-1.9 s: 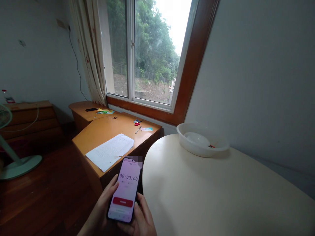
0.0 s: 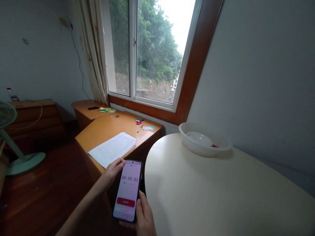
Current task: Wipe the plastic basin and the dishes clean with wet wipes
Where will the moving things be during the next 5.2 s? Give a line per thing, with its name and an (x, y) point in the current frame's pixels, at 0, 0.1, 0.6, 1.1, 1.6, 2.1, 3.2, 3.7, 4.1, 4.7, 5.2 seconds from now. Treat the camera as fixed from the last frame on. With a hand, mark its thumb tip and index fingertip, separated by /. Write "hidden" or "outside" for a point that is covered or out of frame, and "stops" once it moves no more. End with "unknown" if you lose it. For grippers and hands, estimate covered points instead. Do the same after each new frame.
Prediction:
black smartphone: (127, 191) (128, 191) (129, 190) (128, 190) (128, 190) (127, 191) (121, 188) (123, 177) (124, 164) (116, 158) hidden
left hand: (128, 161)/(127, 169) (131, 157)/(125, 167) (134, 166)/(129, 167) (135, 168)/(131, 166) (134, 170)/(130, 166) (132, 171)/(130, 164) (129, 183)/(120, 166) (118, 166)/(116, 157) (100, 154)/(103, 158) (109, 163)/(115, 157) (109, 157)/(115, 153)
right hand: (139, 198)/(134, 190) (139, 198)/(134, 190) (141, 197)/(134, 189) (141, 199)/(134, 190) (140, 199)/(134, 190) (130, 202)/(134, 188) (117, 208)/(123, 187) (121, 179)/(124, 177) (123, 164)/(123, 165) (114, 153)/(115, 154) (118, 161)/(117, 156)

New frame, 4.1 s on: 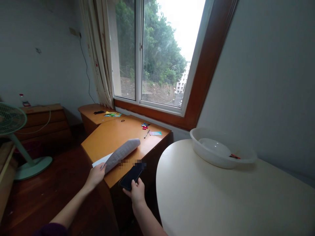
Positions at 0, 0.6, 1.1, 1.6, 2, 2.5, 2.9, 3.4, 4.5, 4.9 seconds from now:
black smartphone: (132, 176) (123, 168) hidden hidden hidden hidden hidden hidden hidden hidden
white paper sheets: (118, 155) (120, 156) (121, 152) stops
white plastic basin: (221, 149) (221, 149) (221, 149) (221, 149) (221, 149) (220, 147) (223, 154) (229, 177) (233, 181) (221, 178)
white wet wipe: hidden hidden hidden hidden hidden hidden hidden (221, 177) (203, 175) (214, 169)
left hand: (106, 164)/(109, 168) (116, 174)/(122, 167) (116, 166)/(122, 161) (117, 163)/(123, 158) (169, 153)/(168, 153) (209, 147)/(209, 148) (208, 154)/(211, 155) (213, 190)/(219, 198) (213, 181)/(210, 190) (204, 165)/(205, 167)
right hand: (131, 176)/(131, 176) (121, 162)/(122, 164) (125, 172)/(125, 166) (222, 205)/(210, 195) (269, 214)/(256, 197) (268, 218)/(257, 203) (280, 218)/(271, 206) outside/(309, 211) (198, 169)/(197, 166) (212, 161)/(212, 164)

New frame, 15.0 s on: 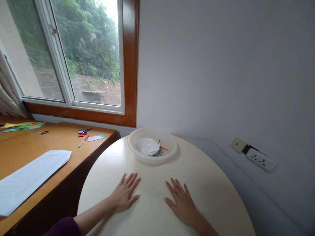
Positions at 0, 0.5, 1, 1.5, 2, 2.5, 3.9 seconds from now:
white plastic basin: (152, 146) (152, 146) (155, 151) (155, 191) (154, 198) (154, 198) (161, 199)
white wet wipe: (154, 147) (154, 147) (154, 147) (154, 147) (157, 190) (159, 187) hidden
stacked white dishes: (147, 147) (147, 147) (147, 147) (146, 190) (146, 197) (146, 198) (103, 164)
left hand: (139, 196)/(142, 178) (135, 173)/(136, 176) (134, 147)/(134, 150) (144, 166)/(143, 163) (141, 176)/(141, 173) (142, 179)/(141, 177) (95, 162)/(100, 153)
right hand: (167, 198)/(166, 183) (168, 179)/(163, 169) (159, 170)/(156, 166) outside (162, 188)/(163, 182) (168, 182)/(167, 183) (192, 187)/(194, 192)

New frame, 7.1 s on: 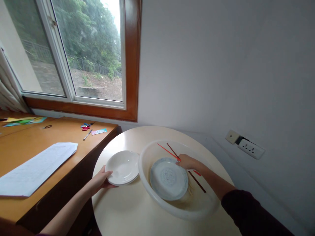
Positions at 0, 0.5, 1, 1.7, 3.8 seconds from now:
blue patterned plate: (168, 178) (173, 162) (143, 142) (118, 155) (126, 162)
red and brown chopsticks: (182, 163) (194, 154) (168, 135) (172, 151) (177, 170)
left hand: (114, 172)/(114, 166) (116, 159)/(114, 165) (124, 133)/(128, 143) (106, 158)/(108, 154) (113, 155)/(113, 159)
right hand: (176, 163)/(177, 162) (184, 152)/(188, 156) (159, 135)/(163, 138) (163, 145)/(163, 151) (172, 171)/(174, 170)

